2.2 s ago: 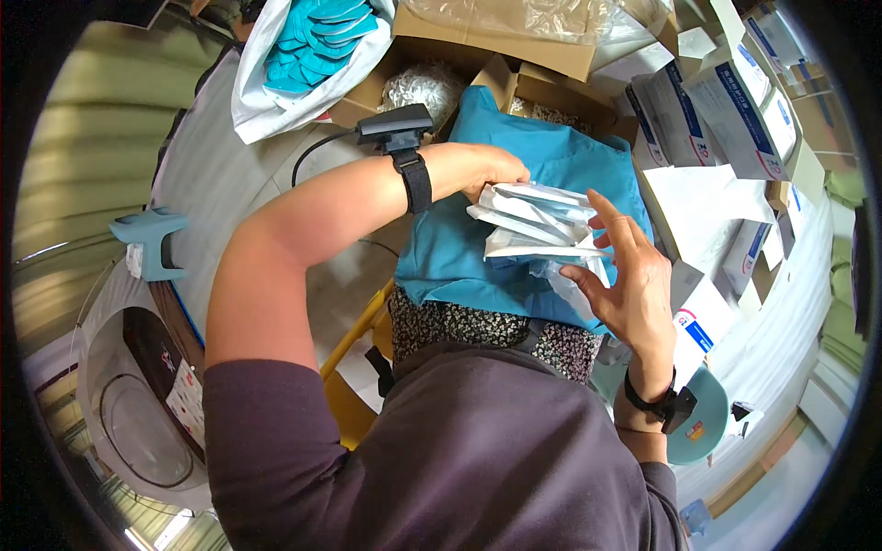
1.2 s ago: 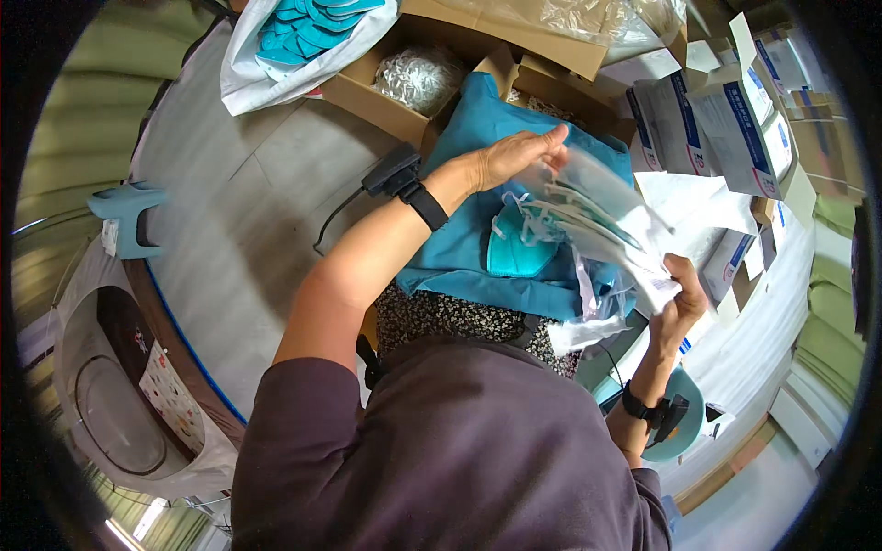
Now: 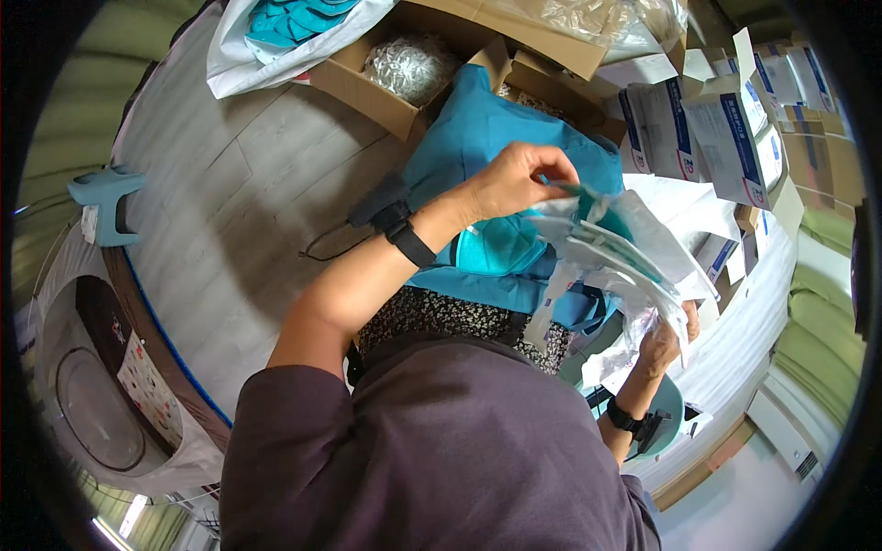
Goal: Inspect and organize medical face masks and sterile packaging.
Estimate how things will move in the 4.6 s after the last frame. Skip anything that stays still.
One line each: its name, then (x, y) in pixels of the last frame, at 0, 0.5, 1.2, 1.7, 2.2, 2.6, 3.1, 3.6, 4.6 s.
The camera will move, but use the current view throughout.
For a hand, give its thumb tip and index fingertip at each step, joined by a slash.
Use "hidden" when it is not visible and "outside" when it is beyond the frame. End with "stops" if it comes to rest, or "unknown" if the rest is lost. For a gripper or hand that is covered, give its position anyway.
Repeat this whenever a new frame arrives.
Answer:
bundle of white sterile pouches: (627, 255) (671, 266) (676, 270) (662, 271) (675, 269) (673, 272) (662, 282) (692, 253) outside
teal face mask: hidden hidden hidden hidden hidden hidden (641, 273) (557, 188) (511, 242)
teal face mask: (601, 218) (489, 134) (561, 249) stops
left hand: (566, 206)/(577, 183) (456, 95)/(468, 83) (609, 238)/(635, 226) (623, 233)/(639, 191) (640, 261)/(653, 228) (617, 250)/(629, 242) (615, 272)/(615, 234) (519, 187)/(531, 161) (503, 225)/(510, 209)
right hand: (672, 305)/(671, 300) (682, 322)/(683, 312) (662, 308)/(665, 308) (654, 312)/(660, 307) (669, 303)/(677, 290) (660, 308)/(658, 304) (660, 303)/(667, 295) (674, 295)/(669, 279) outside

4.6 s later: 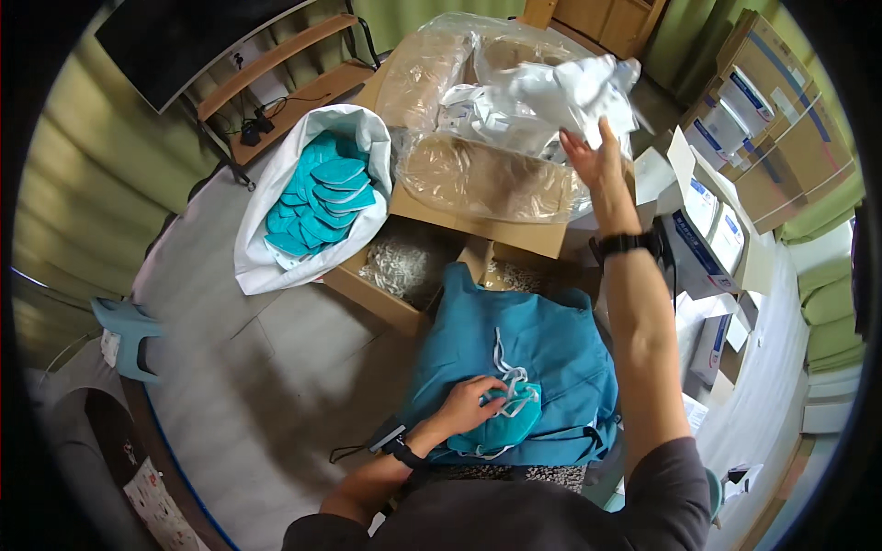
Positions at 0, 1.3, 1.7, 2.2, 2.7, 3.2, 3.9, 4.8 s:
teal face mask: (510, 413) (584, 369) (586, 380) (592, 377) (613, 392) (609, 382) (611, 388) (557, 431)
left hand: (501, 401)/(505, 388) (506, 381)/(508, 339) (552, 390)/(570, 345) (555, 412)/(555, 403) (457, 324)/(458, 369) (569, 414)/(568, 401) (528, 367)/(531, 412) (563, 453)/(544, 473)
right hand: (601, 117)/(584, 125) (606, 361)/(610, 347) (610, 361)/(611, 348) (619, 355)/(614, 345) (626, 363)/(622, 353) (634, 360)/(630, 349) (622, 366)/(618, 358) (594, 433)/(607, 460)

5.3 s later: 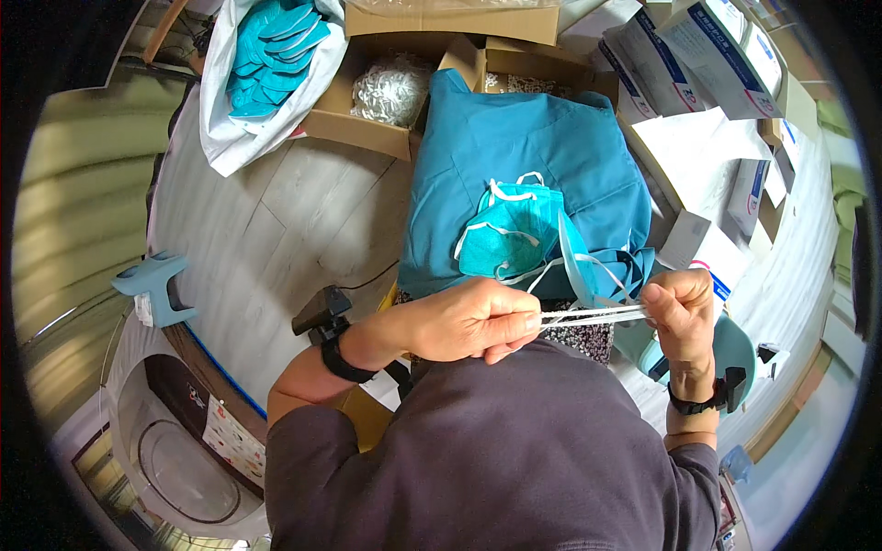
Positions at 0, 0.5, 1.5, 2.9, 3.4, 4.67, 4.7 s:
teal face mask: (575, 262) (576, 294) (592, 261) (616, 231) stops
teal face mask: (507, 234) (507, 234) (507, 234) (593, 146) (624, 146) (655, 124) (655, 124)
left hand: (541, 322)/(509, 346) (503, 334)/(472, 355) (533, 212)/(562, 240) (484, 210)/(475, 204) (572, 164)/(560, 146) (607, 196)/(596, 194) (606, 195)/(597, 193)
right hand: (646, 286)/(670, 326) (658, 300)/(685, 340) (667, 274)/(656, 294) (643, 159)/(644, 166) (681, 167)/(683, 167) (708, 142)/(699, 142) (709, 142)/(700, 142)

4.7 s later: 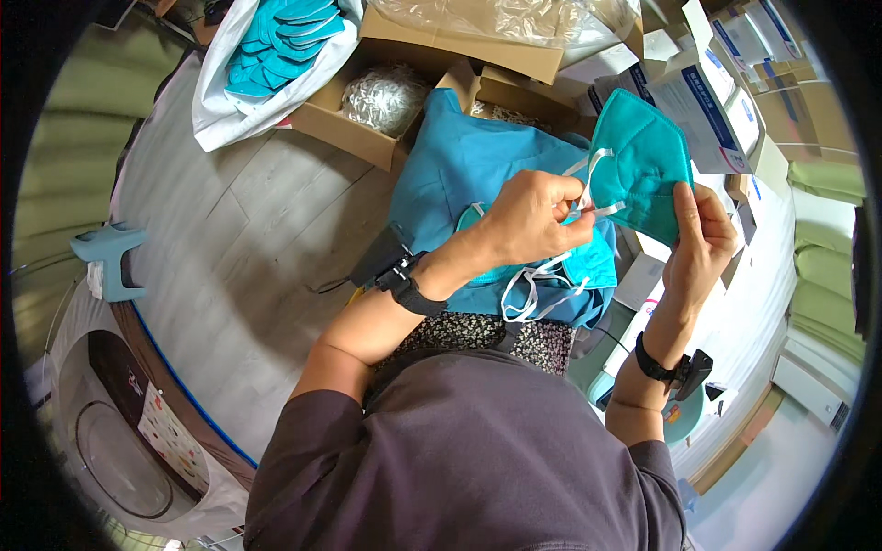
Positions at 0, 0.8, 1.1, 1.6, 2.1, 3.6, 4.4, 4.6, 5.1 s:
teal face mask: (639, 165) (653, 181) (578, 214) (549, 216) (586, 263) (588, 236) (588, 236) hidden hidden
teal face mask: (482, 248) (482, 248) (482, 248) (482, 248) (482, 248) (501, 221) (523, 229) (529, 220) (588, 201)
left hand: (584, 224)/(575, 222) (379, 139)/(394, 197) (547, 178)/(541, 221) (541, 248)/(521, 278) (482, 313)/(455, 339) (475, 197)/(472, 191) (496, 218)/(489, 202) (498, 243)/(476, 231) (493, 294)/(490, 291)
right hand: (684, 186)/(675, 185) (676, 200)/(665, 202) (627, 215)/(635, 201) (543, 259)/(565, 272) (677, 271)/(697, 300) (528, 233)/(536, 204) (543, 225)/(536, 228) (557, 220)/(548, 224) (612, 193)/(600, 194)

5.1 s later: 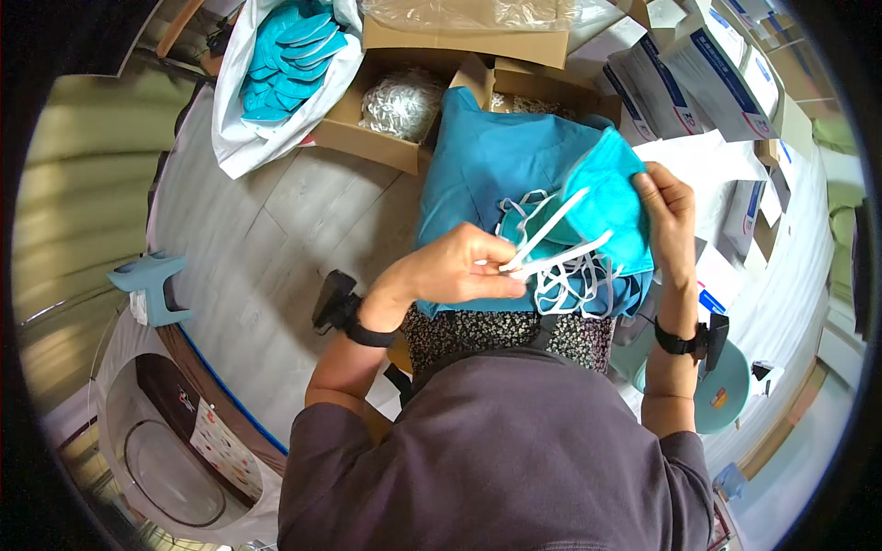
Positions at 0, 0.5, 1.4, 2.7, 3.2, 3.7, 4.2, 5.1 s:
teal face mask: (606, 190) (602, 208) (565, 214) (592, 217) (575, 208) stops
teal face mask: (531, 227) (531, 227) (531, 227) (531, 227) (524, 244) (478, 192) (551, 191) (602, 189)
left hand: (522, 293)/(519, 291) (453, 188)/(463, 232) (572, 269)/(558, 299) (553, 243)/(579, 259) (517, 205)/(511, 202) (432, 174)/(435, 172) (511, 184)/(520, 155) (542, 249)/(537, 270)
right hand: (635, 176)/(624, 178) (615, 194)/(615, 206) (576, 254)/(613, 276) (636, 259)/(661, 281) (578, 264)/(581, 248) (560, 216)/(564, 191) (585, 191)/(576, 197) (629, 172)/(618, 177)

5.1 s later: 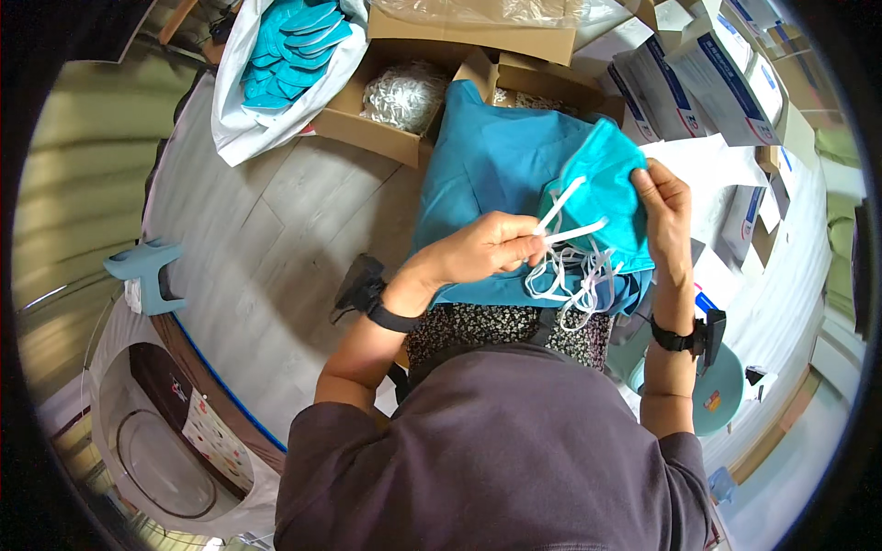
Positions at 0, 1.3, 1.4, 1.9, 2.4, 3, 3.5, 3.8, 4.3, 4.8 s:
teal face mask: (606, 186) (571, 208) (578, 213) (597, 228) (552, 193) (587, 227) (618, 261) (644, 279) (586, 211) (586, 222)
left hand: (544, 244)/(538, 265) (552, 229)/(535, 262) (545, 224)/(532, 257) (553, 242)/(541, 271) (548, 221)/(544, 250) (573, 265)/(559, 294) (561, 312)/(536, 332) (542, 315)/(519, 334) (565, 211)/(573, 254) (525, 174)/(534, 182)
right hand: (632, 171)/(621, 175) (553, 225)/(546, 202) (554, 227)/(553, 213) (605, 193)/(596, 208) (568, 221)/(564, 210) (626, 204)/(607, 232) (713, 235)/(694, 260) (750, 243)/(733, 254) (651, 210)/(632, 233) (631, 206)/(617, 223)

